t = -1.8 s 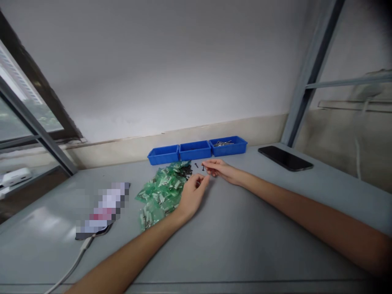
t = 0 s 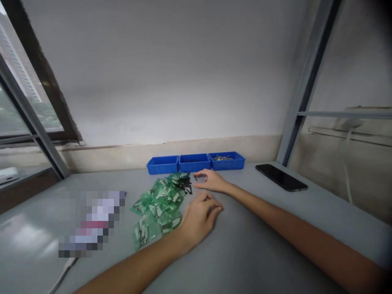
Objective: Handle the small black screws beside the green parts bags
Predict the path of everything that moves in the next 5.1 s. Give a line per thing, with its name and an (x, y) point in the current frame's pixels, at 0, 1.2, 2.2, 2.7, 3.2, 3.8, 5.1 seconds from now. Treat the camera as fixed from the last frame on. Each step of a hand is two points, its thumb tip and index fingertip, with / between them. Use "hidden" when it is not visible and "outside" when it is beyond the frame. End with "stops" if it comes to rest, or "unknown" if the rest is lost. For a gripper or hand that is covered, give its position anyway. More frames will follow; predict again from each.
small black screw: (195, 178) (196, 181) (199, 178) (203, 183) (202, 185) (201, 191) (201, 180)
left hand: (220, 208)/(224, 210) (218, 207)/(219, 207) (210, 195)/(210, 197) (209, 191)/(206, 193) (202, 186)/(202, 194) (201, 187)/(201, 193) (228, 222)/(232, 223)
right hand: (195, 185)/(194, 177) (197, 184)/(192, 181) (198, 177)/(197, 180) (203, 179)/(203, 182) (203, 185)/(203, 186) (203, 195)/(200, 194) (200, 175)/(200, 178)

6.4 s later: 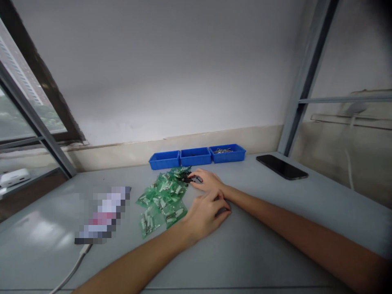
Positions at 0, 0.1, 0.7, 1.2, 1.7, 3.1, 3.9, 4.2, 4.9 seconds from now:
left hand: (229, 212)/(231, 212) (228, 212)/(231, 212) (225, 208)/(227, 209) (217, 202)/(218, 202) (218, 199)/(216, 192) (202, 191)/(202, 191) (208, 190)/(203, 187) (204, 185)/(204, 183) (202, 182)/(202, 179)
right hand: (192, 183)/(188, 177) (193, 182)/(189, 177) (194, 180)/(192, 178) (199, 171)/(198, 167) (198, 177)/(200, 176) (205, 179)/(200, 176) (205, 178)/(201, 177) (206, 180)/(203, 180) (205, 184)/(203, 184)

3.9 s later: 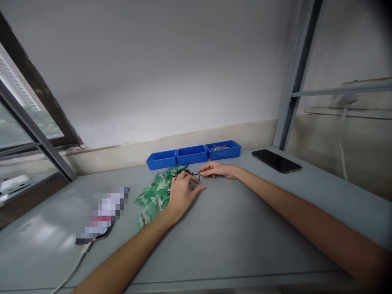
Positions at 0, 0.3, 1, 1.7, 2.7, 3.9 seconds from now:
small black screw: (199, 176) (198, 175) (198, 177) (196, 170) (202, 164) hidden
left hand: (203, 187)/(199, 184) (199, 182)/(199, 181) (197, 180)/(197, 176) (213, 191)/(206, 191) (215, 192)/(215, 191) (230, 214)/(225, 207)
right hand: (201, 175)/(197, 174) (201, 178)/(199, 178) (201, 181)/(199, 181) (199, 172)/(198, 172) (203, 161)/(202, 161) (195, 176)/(196, 176)

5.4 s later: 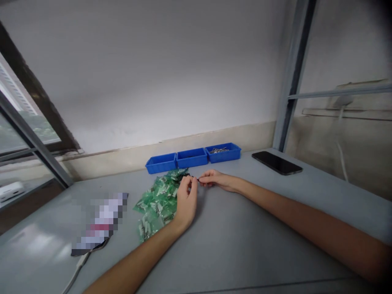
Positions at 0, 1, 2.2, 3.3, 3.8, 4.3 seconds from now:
small black screw: (198, 180) (200, 170) (198, 173) hidden hidden hidden
left hand: (196, 178)/(198, 187) (202, 183)/(202, 185) (220, 202)/(220, 207) (223, 205)/(225, 190) (221, 202)/(225, 178) (215, 196)/(213, 173)
right hand: (199, 182)/(199, 184) (201, 167)/(199, 169) (199, 171)/(196, 172) (192, 185)/(187, 177) (192, 182)/(189, 182) unknown

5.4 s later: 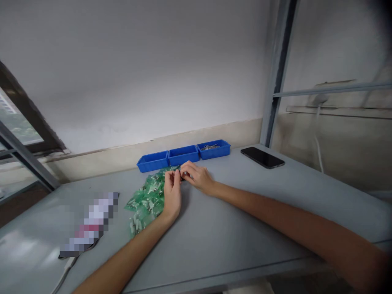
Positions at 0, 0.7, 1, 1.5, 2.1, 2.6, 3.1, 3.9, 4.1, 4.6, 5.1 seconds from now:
small black screw: (180, 171) (178, 173) (177, 172) (180, 171) (179, 173) (179, 168) (184, 159) (194, 156) (194, 156) hidden hidden
left hand: (177, 171)/(179, 177) (175, 171)/(178, 174) (174, 171)/(177, 174) (180, 173)/(183, 176) (175, 172)/(178, 175) (180, 173)/(183, 174) (185, 175)/(180, 167) (219, 212)/(225, 201) (216, 209)/(223, 200) (214, 208)/(220, 200) (209, 201)/(214, 195)
right hand: (182, 175)/(181, 176) (181, 174)/(178, 172) (180, 174)/(178, 173) (182, 170)/(181, 170) (180, 172)/(182, 176) (179, 166)/(180, 169) (184, 157)/(186, 161) (193, 154)/(195, 157) (194, 155)/(194, 155) (184, 152)/(184, 148) (191, 178)/(192, 178)

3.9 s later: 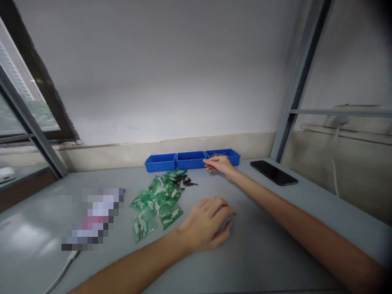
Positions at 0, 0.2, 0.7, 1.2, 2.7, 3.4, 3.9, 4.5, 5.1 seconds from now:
small black screw: (195, 185) (195, 185) (195, 185) (195, 184) (205, 185) (208, 188) (207, 185) (206, 188) (206, 189)
left hand: (231, 225)/(237, 214) (227, 221)/(235, 212) (225, 220)/(232, 212) (220, 211)/(225, 206) (206, 188)/(209, 189) (211, 192)/(210, 196) (207, 188)/(204, 188) (205, 186)/(206, 186) (206, 187)/(209, 187)
right hand: (203, 160)/(204, 163) (204, 162)/(204, 161) (194, 157)/(194, 153) (199, 184)/(199, 184) (208, 188)/(203, 185) (208, 186)/(204, 187) (207, 184)/(204, 186) (206, 194)/(202, 191) (207, 195)/(203, 194)

